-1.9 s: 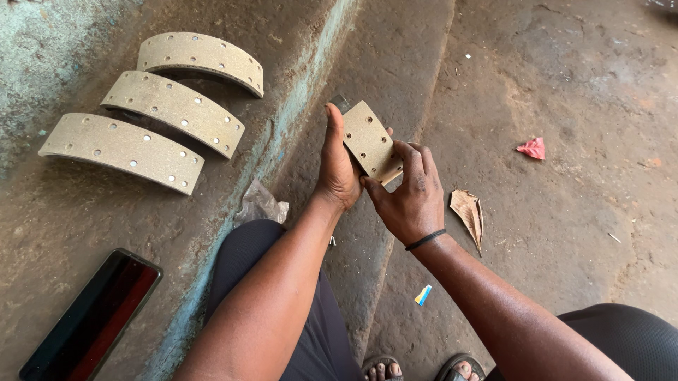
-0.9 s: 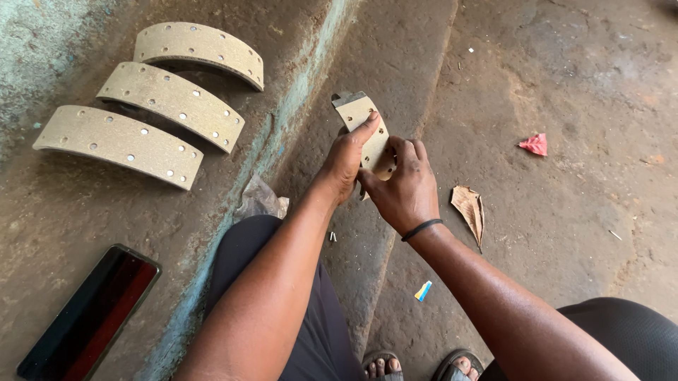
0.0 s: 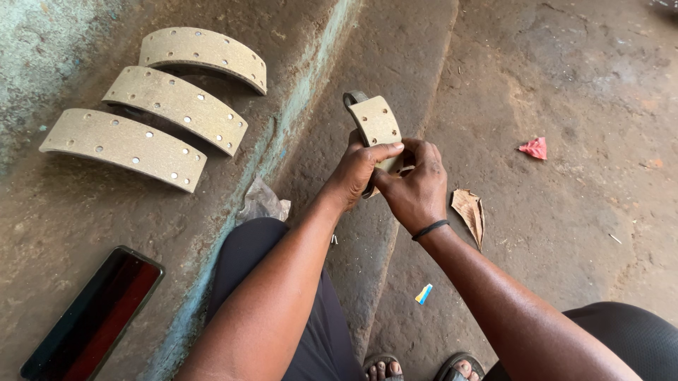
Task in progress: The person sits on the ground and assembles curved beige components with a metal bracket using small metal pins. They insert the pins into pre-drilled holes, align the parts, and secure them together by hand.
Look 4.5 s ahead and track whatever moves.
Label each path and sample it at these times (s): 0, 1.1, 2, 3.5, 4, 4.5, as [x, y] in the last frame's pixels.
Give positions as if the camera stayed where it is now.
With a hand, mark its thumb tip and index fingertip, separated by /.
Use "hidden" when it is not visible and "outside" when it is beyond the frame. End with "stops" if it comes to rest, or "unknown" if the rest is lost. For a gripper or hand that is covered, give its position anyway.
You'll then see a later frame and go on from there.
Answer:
curved metal brake shoe with beige lining: [378, 135] [362, 137] [367, 136] [394, 145] [400, 150] [383, 161]
left hand: [396, 147]/[399, 137] [334, 97]/[363, 98] [351, 102]/[374, 100] [414, 164]/[421, 133] [407, 171]/[411, 137] [372, 130]/[387, 134]
right hand: [376, 171]/[401, 148] [336, 244]/[335, 237] [406, 173]/[403, 173] [391, 144]/[414, 113] [422, 129]/[424, 128] [428, 144]/[417, 145]

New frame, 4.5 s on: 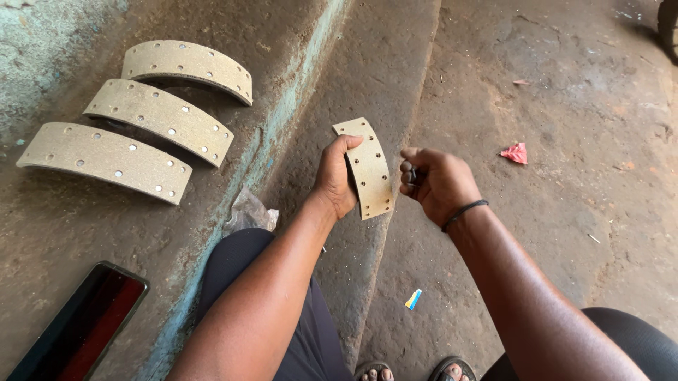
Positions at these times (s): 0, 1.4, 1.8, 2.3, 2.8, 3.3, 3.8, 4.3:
small metal pin: hidden hidden hidden hidden [394, 211] [373, 202] [361, 212] [365, 209]
left hand: [358, 139]/[372, 143] [374, 148]/[377, 144] [381, 151]/[378, 142] [372, 154]/[364, 147] [366, 148]/[351, 145] [367, 150]/[344, 146] [366, 149]/[348, 148] [366, 152]/[348, 151]
right hand: [412, 152]/[402, 154] [381, 181]/[382, 193] [384, 192]/[375, 196] [416, 185]/[401, 187] [398, 189]/[391, 187] [377, 197]/[375, 192] [367, 210]/[365, 206] [370, 209]/[363, 204]

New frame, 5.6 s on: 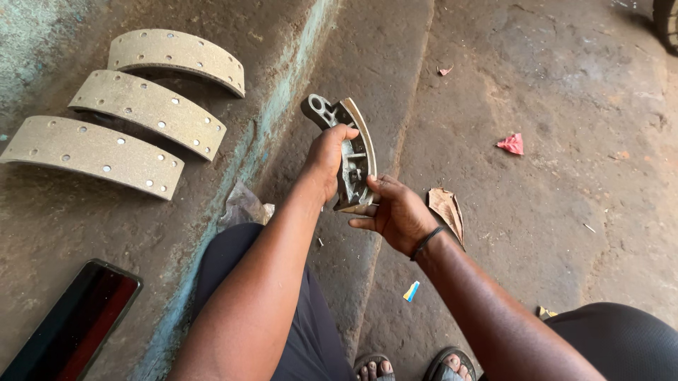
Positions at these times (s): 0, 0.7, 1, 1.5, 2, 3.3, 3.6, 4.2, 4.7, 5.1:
curved metal brake shoe with beige lining: [355, 156] [354, 154] [354, 154] [353, 156] [355, 161] [329, 138] [355, 156] [379, 171] [396, 191] [399, 197]
left hand: [353, 130]/[360, 136] [349, 129]/[356, 132] [351, 131]/[358, 134] [353, 132]/[359, 137] [368, 138]/[350, 136] [347, 121]/[337, 121] [373, 140]/[366, 146] [396, 155]/[385, 157] [406, 176]/[405, 171] [414, 175]/[413, 177]
right hand: [371, 177]/[360, 179] [375, 179]/[360, 176] [377, 179]/[360, 176] [368, 185]/[357, 181] [367, 197]/[356, 181] [322, 246]/[318, 240] [324, 253]/[317, 246] [447, 97]/[445, 98] [413, 154]/[409, 144] [416, 150]/[412, 146]

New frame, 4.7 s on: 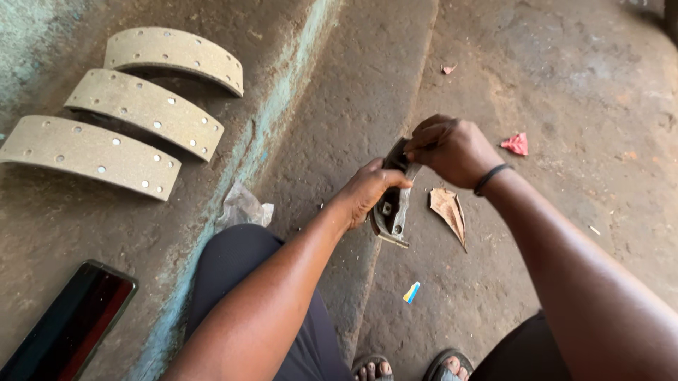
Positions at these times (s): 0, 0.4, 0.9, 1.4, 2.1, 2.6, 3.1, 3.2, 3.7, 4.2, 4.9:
curved metal brake shoe with beige lining: [395, 194] [398, 200] [401, 209] [399, 208] [397, 208] [390, 220] [391, 219] [392, 219] [401, 205] [411, 187] [406, 167]
left hand: [406, 179]/[405, 173] [413, 178]/[413, 180] [422, 200]/[420, 194] [419, 202]/[414, 193] [420, 202]/[412, 180] [428, 219]/[413, 202] [419, 218]/[400, 199] [419, 219]/[401, 199] [428, 201]/[410, 183] [410, 174]/[416, 173] [398, 166]/[409, 154]
right hand: [413, 156]/[408, 146] [416, 152]/[412, 148] [427, 178]/[423, 172] [426, 176]/[420, 170] [422, 172]/[423, 163] [408, 181]/[411, 172] [412, 184]/[412, 175] [413, 183]/[410, 174] [420, 159]/[419, 139] [412, 155]/[446, 121] [415, 164]/[400, 138]

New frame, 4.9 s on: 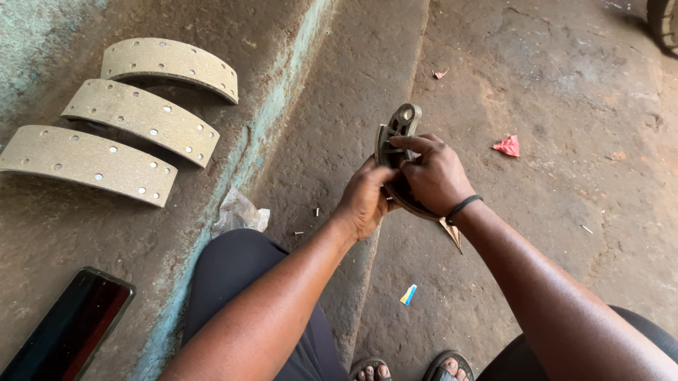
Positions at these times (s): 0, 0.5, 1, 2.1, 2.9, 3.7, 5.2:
left hand: [391, 169]/[401, 157] [371, 139]/[400, 140] [375, 139]/[395, 141] [380, 139]/[396, 141] [366, 139]/[400, 142] [373, 141]/[391, 146] [359, 141]/[392, 149]
right hand: [407, 166]/[392, 142] [410, 161]/[394, 133] [404, 158]/[398, 131] [392, 160]/[403, 131] [397, 153]/[398, 135] [390, 150]/[392, 139] [402, 134]/[406, 132]

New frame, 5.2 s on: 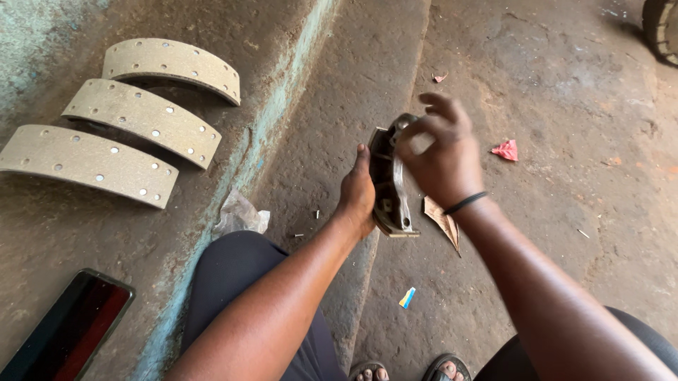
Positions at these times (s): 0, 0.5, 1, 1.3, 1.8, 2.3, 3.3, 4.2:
curved metal brake shoe with beige lining: [392, 180] [414, 208] [412, 214] [404, 215] [408, 216] [400, 221] [398, 218] [393, 218]
small metal pin: hidden [438, 98] [428, 110] [421, 115] [417, 126] hidden hidden hidden
left hand: [362, 145]/[394, 153] [414, 190]/[434, 193] [434, 202]/[431, 207] [433, 202]/[421, 209] [432, 204]/[419, 206] [428, 211]/[405, 206] [425, 207]/[397, 203] [422, 210]/[392, 194]
right hand: [406, 138]/[410, 136] [445, 105]/[446, 108] [433, 114]/[435, 118] [426, 121]/[427, 123] [424, 128]/[422, 133] [416, 181]/[413, 177] [414, 175]/[414, 173] [409, 184]/[410, 168]

